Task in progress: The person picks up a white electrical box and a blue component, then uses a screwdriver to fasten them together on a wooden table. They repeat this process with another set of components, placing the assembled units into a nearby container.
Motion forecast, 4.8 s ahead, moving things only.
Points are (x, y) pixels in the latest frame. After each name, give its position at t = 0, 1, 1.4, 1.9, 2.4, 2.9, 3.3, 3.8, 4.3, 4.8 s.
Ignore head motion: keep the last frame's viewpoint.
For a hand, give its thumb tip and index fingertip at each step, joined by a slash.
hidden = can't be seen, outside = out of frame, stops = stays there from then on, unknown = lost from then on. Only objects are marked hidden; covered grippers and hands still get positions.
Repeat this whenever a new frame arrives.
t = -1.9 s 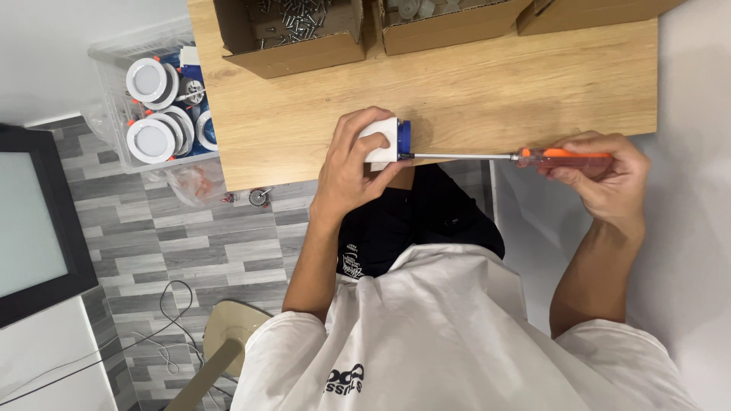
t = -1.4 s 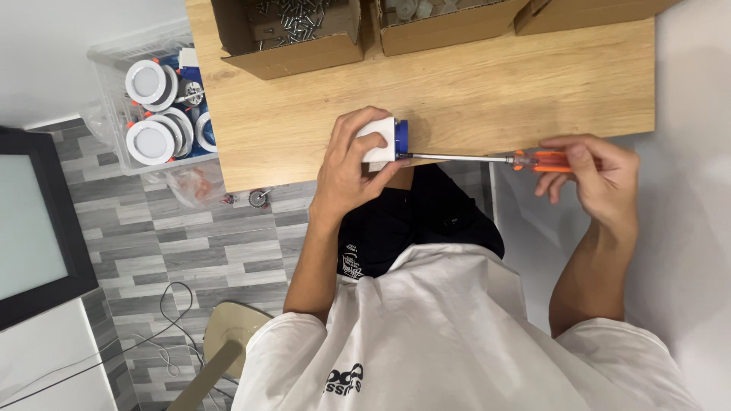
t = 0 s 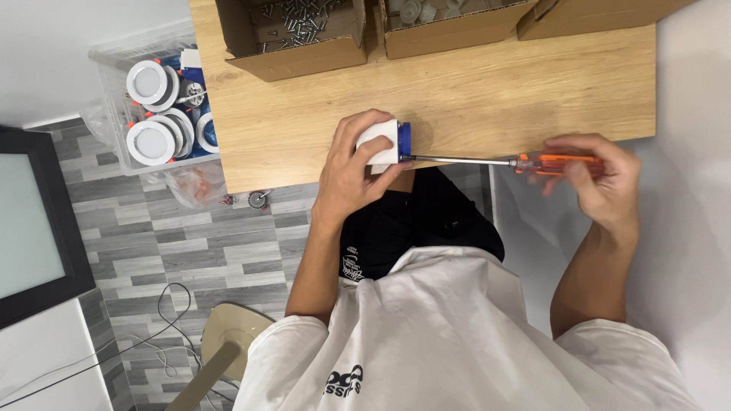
left hand: (410, 159)/(392, 144) (408, 157)/(407, 138) (408, 157)/(407, 138) (408, 157)/(407, 138) (407, 156)/(407, 138) (410, 157)/(406, 139) (405, 158)/(407, 139) (400, 153)/(406, 138) stops
right hand: (562, 156)/(553, 147) (558, 159)/(563, 150) (567, 147)/(552, 145) (552, 174)/(573, 158) (562, 165)/(569, 154) (567, 147)/(562, 139) (554, 166)/(572, 143) (556, 163)/(572, 149) (565, 156)/(570, 142) (572, 149)/(569, 141)

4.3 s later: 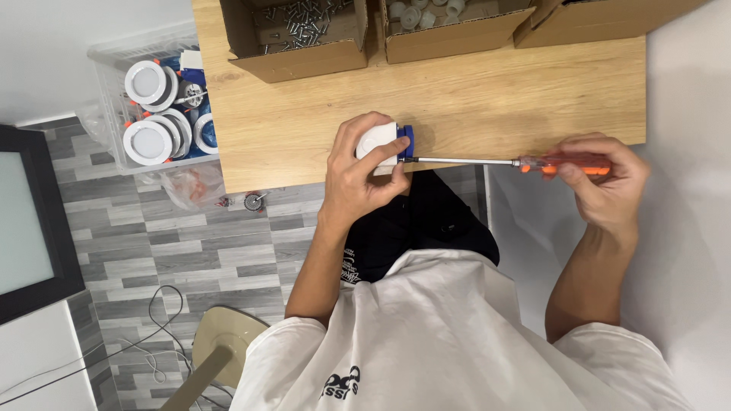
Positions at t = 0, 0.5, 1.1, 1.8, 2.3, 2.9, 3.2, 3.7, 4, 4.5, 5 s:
orange-handled screwdriver: (523, 163) (524, 163) (526, 165) (538, 169) (547, 169) (542, 163) (544, 150) (539, 156) (538, 161) (526, 167) (521, 164)
left hand: (396, 157)/(406, 141) (396, 158)/(404, 143) (398, 158)/(404, 144) (410, 161)/(408, 162) (391, 147)/(394, 145) (292, 22)/(293, 31) (404, 165)/(387, 113) (414, 167)/(403, 141) (411, 166)/(398, 153) (403, 164)/(402, 150) (401, 164)/(405, 150)
right hand: (560, 163)/(565, 150) (567, 156)/(565, 148) (564, 162)/(560, 154) (572, 182)/(585, 175) (582, 185)/(595, 177) (580, 179)/(588, 170) (588, 161)/(592, 156) (581, 169)/(591, 156) (582, 171)/(588, 158) (568, 175)/(575, 161) (562, 172)/(567, 157)

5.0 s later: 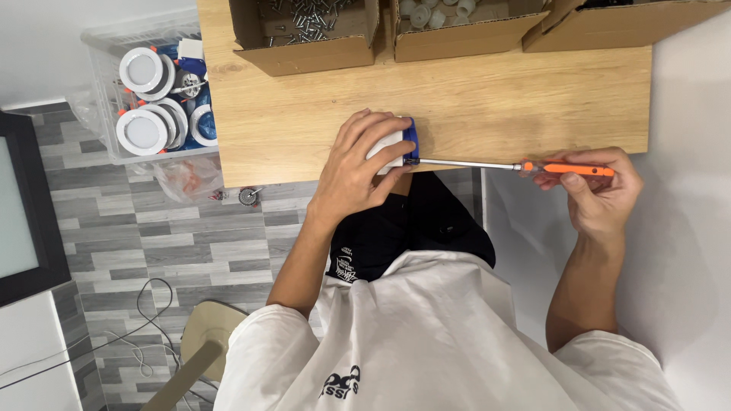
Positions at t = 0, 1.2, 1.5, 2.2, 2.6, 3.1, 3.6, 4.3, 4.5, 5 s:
right hand: (567, 176)/(572, 161) (557, 168)/(560, 153) (551, 177)/(562, 156) (556, 174)/(557, 152) (551, 172)/(564, 157) (558, 160)/(559, 151) (555, 172)/(554, 156) (558, 178)/(557, 155) (566, 161)/(552, 156) (548, 178)/(563, 158)

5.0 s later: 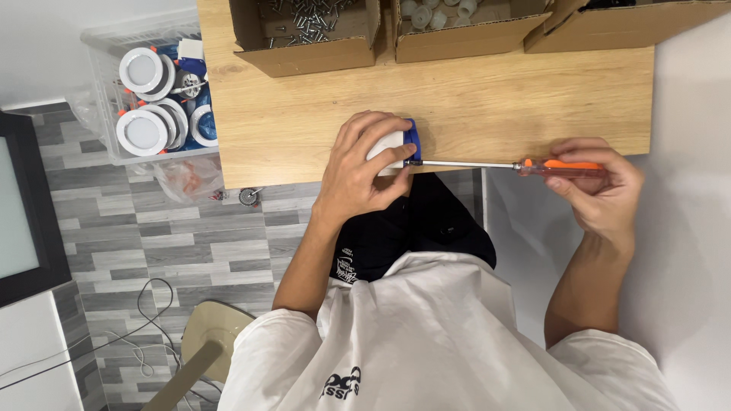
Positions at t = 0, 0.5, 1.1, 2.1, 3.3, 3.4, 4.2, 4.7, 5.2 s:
orange-handled screwdriver: (524, 167) (525, 167) (524, 169) (527, 166) (542, 170) (545, 171) (533, 116) (524, 111) (523, 114)
blue and black socket insert: (412, 142) (412, 141) (412, 141) (412, 140) (410, 140) (408, 139) (415, 144) (411, 146) (398, 157)
left hand: (409, 163)/(412, 151) (406, 161)/(410, 150) (405, 162)/(410, 150) (405, 160)/(409, 151) (412, 158)/(410, 159) (413, 158)/(411, 163) (384, 73)/(356, 67) (418, 171)/(422, 129) (416, 184)/(408, 135)
right hand: (549, 179)/(564, 159) (556, 174)/(565, 160) (561, 166)/(570, 146) (562, 174)/(569, 166) (575, 191)/(592, 182) (578, 190)/(596, 182) (552, 132)/(568, 123) (539, 128)/(552, 119) (401, 180)/(418, 122)

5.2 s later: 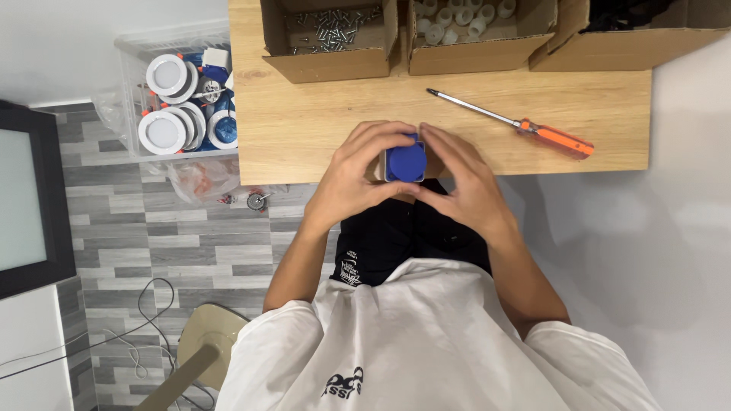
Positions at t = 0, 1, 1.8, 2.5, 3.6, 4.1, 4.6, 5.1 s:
orange-handled screwdriver: (524, 126) (524, 126) (524, 126) (524, 126) (524, 126) (524, 126) (526, 127) (447, 220)
white electrical box: (395, 163) (403, 142) stops
blue and black socket insert: (405, 160) (354, 150) (393, 200) (398, 202) (373, 212) (397, 226) (397, 223) (383, 196)
black rubber gasket: hidden (356, 153) (395, 201) (402, 205) (657, 24) hidden hidden hidden
left hand: (421, 187)/(416, 140) (325, 166)/(341, 124) (359, 205)/(379, 181) (380, 220)/(391, 191) (351, 217)/(363, 201) (374, 222)/(394, 207) (389, 243)/(393, 184) (355, 202)/(384, 161)
right hand: (407, 184)/(425, 130) (402, 170)/(421, 115) (414, 188)/(407, 171) (416, 188)/(416, 184) (704, 48)/(693, 48) (527, 92)/(541, 78) (494, 118)/(495, 111) (456, 228)/(443, 206)

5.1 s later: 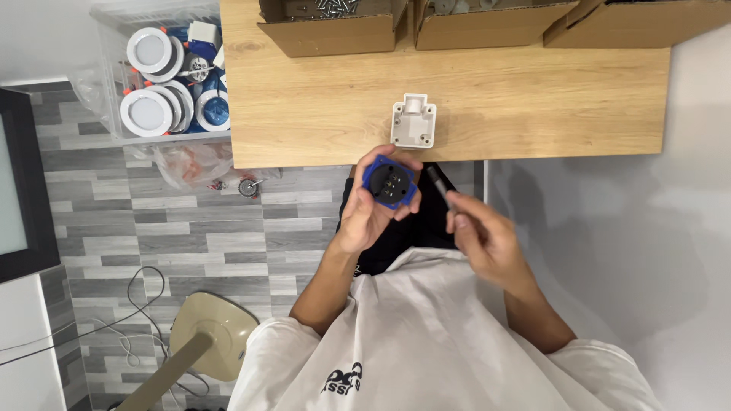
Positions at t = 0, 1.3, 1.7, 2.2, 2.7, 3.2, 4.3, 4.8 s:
orange-handled screwdriver: (455, 208) (430, 234) (432, 223) (430, 220) (425, 226) (427, 224) (542, 214) outside
blue and black socket insert: (389, 183) (381, 178) (377, 171) (383, 174) (384, 177) (379, 176) (671, 100) hidden
left hand: (360, 189)/(389, 145) (359, 174)/(378, 153) (354, 171)/(373, 149) (364, 178)/(383, 155) (357, 176)/(379, 153) (355, 178)/(373, 153) (622, 144)/(710, 52) unknown
right hand: (463, 216)/(451, 193) (431, 228)/(415, 206) (427, 224)/(414, 206) (428, 226)/(413, 205) (428, 228)/(413, 210) (424, 224)/(408, 208) (544, 217)/(541, 203) outside

